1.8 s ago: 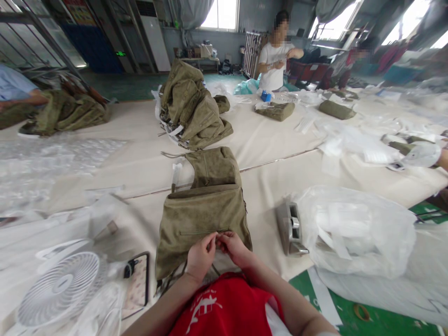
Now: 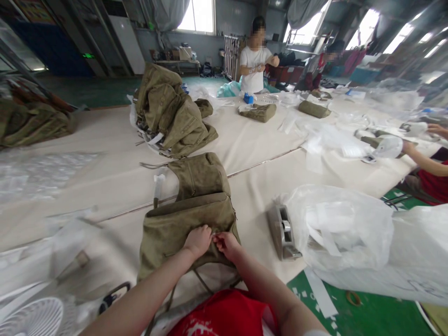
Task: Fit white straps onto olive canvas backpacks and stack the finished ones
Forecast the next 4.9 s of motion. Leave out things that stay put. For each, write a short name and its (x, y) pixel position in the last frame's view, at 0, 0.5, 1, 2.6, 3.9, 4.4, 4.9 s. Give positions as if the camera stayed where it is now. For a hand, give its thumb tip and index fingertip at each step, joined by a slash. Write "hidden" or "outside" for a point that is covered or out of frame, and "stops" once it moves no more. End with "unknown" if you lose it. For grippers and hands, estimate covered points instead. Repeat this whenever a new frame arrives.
olive canvas backpack: (190, 217) (191, 217) (190, 216) (194, 212) (192, 204) stops
left hand: (210, 234)/(209, 237) (212, 232)/(214, 230) (212, 232)/(213, 231) (159, 253)/(153, 262) unknown

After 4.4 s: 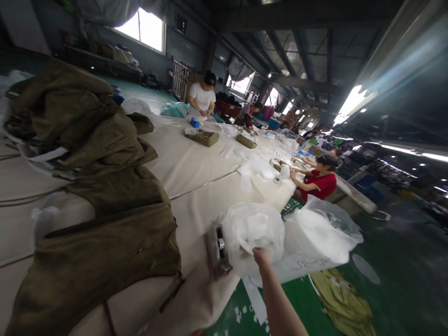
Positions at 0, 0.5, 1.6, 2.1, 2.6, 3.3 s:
olive canvas backpack: (105, 243) (105, 243) (140, 229) (133, 235) (133, 237) (135, 234)
right hand: (252, 246)/(250, 250) (202, 293)/(204, 291) outside outside outside outside

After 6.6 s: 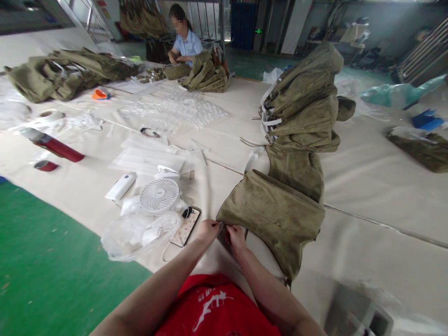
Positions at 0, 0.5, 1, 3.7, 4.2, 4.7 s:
olive canvas backpack: (280, 205) (280, 204) (278, 203) (305, 222) (305, 222) (260, 219)
translucent white strap sleeve: (225, 237) (228, 246) (229, 250) hidden hidden hidden
right hand: (226, 226)/(227, 231) (221, 229)/(223, 232) (222, 228)/(221, 231) outside unknown

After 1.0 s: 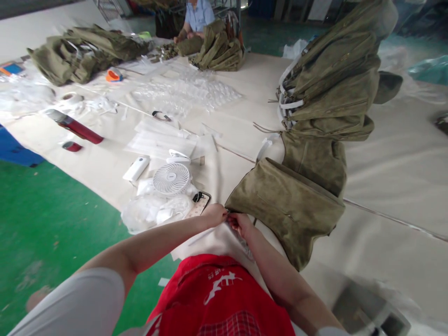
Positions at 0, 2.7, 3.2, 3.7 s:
olive canvas backpack: (294, 194) (328, 218) (328, 218) (274, 211)
right hand: (230, 214)/(229, 217) outside unknown

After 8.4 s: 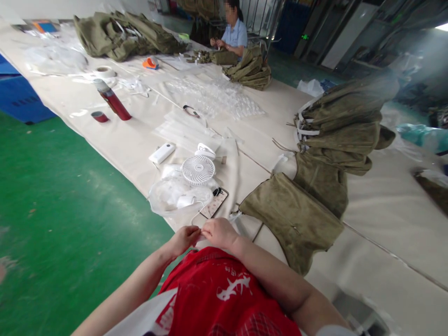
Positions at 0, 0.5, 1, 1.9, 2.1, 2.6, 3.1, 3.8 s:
olive canvas backpack: (300, 209) (300, 209) (300, 209) (300, 209) (300, 209) (300, 209) (298, 207) (344, 202)
translucent white strap sleeve: (202, 237) (205, 232) (205, 237) (223, 227) (223, 227) (223, 227) (223, 227) hidden
left hand: (205, 231)/(198, 242) (208, 234)/(202, 241) (210, 241)/(200, 251) (197, 211)/(195, 218) (203, 213)/(201, 220) (222, 222)/(216, 227) (215, 222)/(210, 227) unknown
right hand: (202, 234)/(203, 238) (206, 237)/(203, 233) (207, 241)/(208, 242) (264, 230)/(262, 223) (289, 244)/(287, 241) (304, 278)/(302, 282) (303, 259)/(299, 262) (341, 198)/(335, 190)

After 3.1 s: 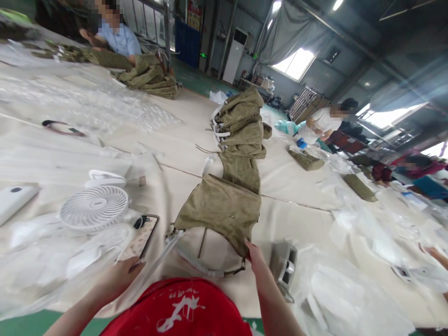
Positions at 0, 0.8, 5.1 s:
olive canvas backpack: (224, 201) (241, 185) (230, 200)
right hand: (245, 240)/(243, 244) (238, 183)/(237, 177) unknown

